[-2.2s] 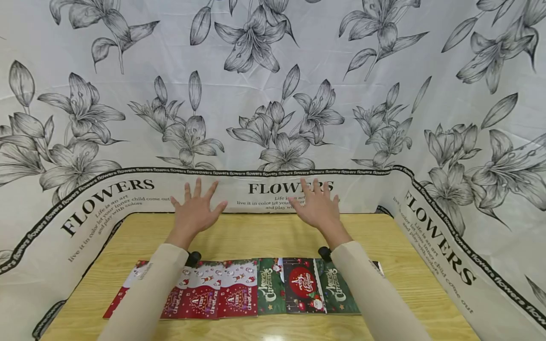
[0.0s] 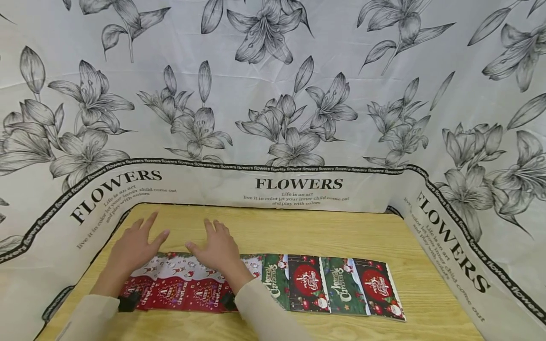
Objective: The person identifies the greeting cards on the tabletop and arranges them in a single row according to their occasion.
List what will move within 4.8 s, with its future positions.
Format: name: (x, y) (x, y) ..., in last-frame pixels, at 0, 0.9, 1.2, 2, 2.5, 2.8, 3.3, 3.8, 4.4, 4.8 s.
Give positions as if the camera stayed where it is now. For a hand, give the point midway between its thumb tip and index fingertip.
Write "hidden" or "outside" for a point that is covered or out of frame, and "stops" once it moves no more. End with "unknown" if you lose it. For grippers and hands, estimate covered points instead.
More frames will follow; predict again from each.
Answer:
left hand: (172, 221) (158, 242) (156, 247) (156, 253) (157, 254) (157, 254) stops
right hand: (206, 229) (177, 253) (172, 258) (171, 262) stops

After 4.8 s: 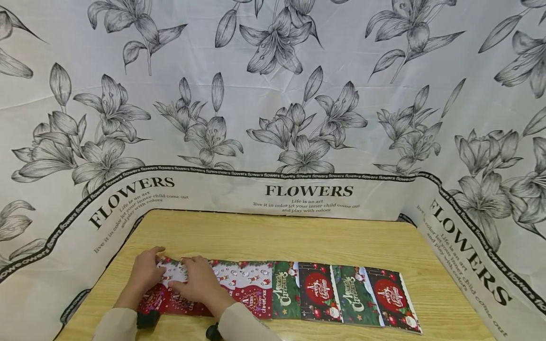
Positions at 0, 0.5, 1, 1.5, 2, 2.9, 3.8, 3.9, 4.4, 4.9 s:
red and white Christmas card: (157, 286) (157, 286) (157, 286) (155, 283) (153, 281) (155, 281) (161, 278) (161, 277) (174, 261) (181, 253)
left hand: (173, 258) (176, 260) (176, 259) (164, 252) (159, 252) (161, 249) (167, 250) (167, 251) (171, 265) (171, 265)
right hand: (185, 269) (185, 268) (185, 268) (184, 267) (184, 267) (183, 263) (190, 255) (190, 254) (202, 242) (208, 237)

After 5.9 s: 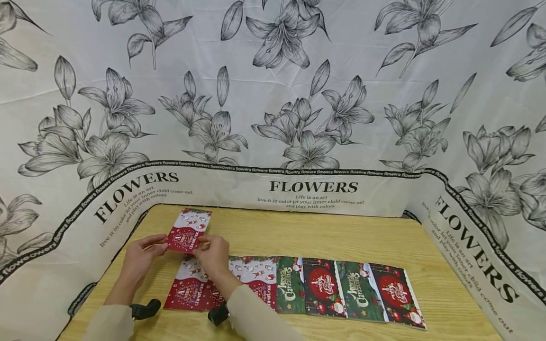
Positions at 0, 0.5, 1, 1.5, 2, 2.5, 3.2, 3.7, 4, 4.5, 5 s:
left hand: (176, 238) (176, 234) (179, 235) (181, 234) (182, 236) (182, 236) (181, 239) (192, 248) (194, 254) (196, 257) (198, 258)
right hand: (205, 244) (205, 238) (204, 238) (203, 238) (199, 242) (197, 245) (204, 241) (212, 239) (214, 246) (214, 253) (217, 255)

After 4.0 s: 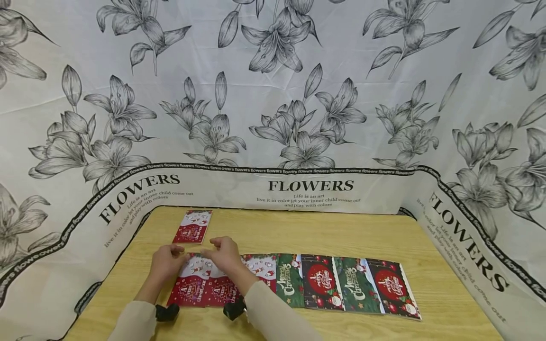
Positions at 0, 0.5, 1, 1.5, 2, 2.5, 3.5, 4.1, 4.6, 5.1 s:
red and white Christmas card: (191, 279) (191, 280) (190, 281) (182, 279) (188, 274) (192, 273) (213, 251) (215, 248) (209, 242) (212, 238)
left hand: (195, 253) (198, 256) (199, 256) (187, 250) (189, 246) (195, 247) (201, 263) (203, 259) (199, 254) (203, 249)
right hand: (214, 244) (215, 250) (218, 252) (216, 253) (214, 254) (219, 252) (239, 235) (235, 239) (228, 253) (232, 252)

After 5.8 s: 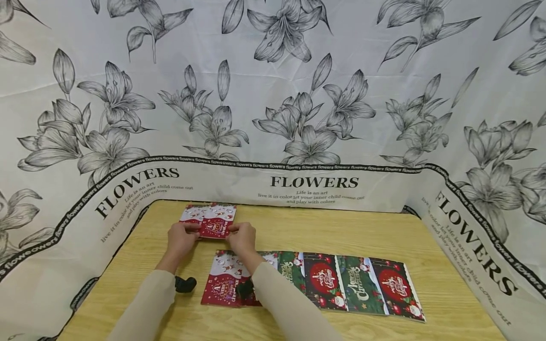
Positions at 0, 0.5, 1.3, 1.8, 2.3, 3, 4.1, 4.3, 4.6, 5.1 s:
left hand: (209, 230) (210, 232) (210, 233) (210, 235) (211, 235) (216, 233) (223, 254) (225, 254) stops
right hand: (237, 232) (237, 234) (237, 234) (238, 235) (236, 235) (239, 232) (252, 252) (252, 255) (253, 258) (253, 259)

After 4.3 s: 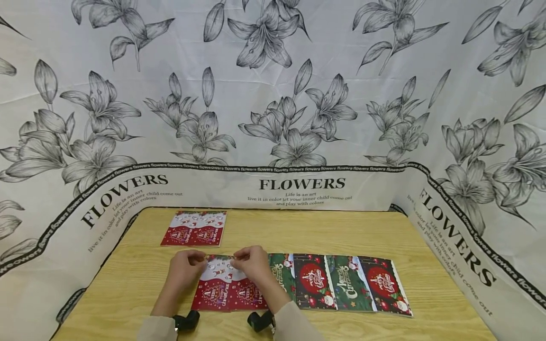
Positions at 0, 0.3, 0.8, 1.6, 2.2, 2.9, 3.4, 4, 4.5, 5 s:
red and white Christmas card: (214, 282) (214, 282) (214, 283) (211, 283) (214, 279) (218, 278) (224, 273) (240, 255) (238, 247) (232, 240)
left hand: (215, 258) (216, 259) (217, 261) (213, 258) (217, 255) (220, 254) (221, 250) (228, 261) (227, 258) (222, 252)
right hand: (241, 258) (242, 261) (243, 262) (243, 263) (243, 258) (244, 254) (250, 248) (268, 236) (266, 236) (253, 249)

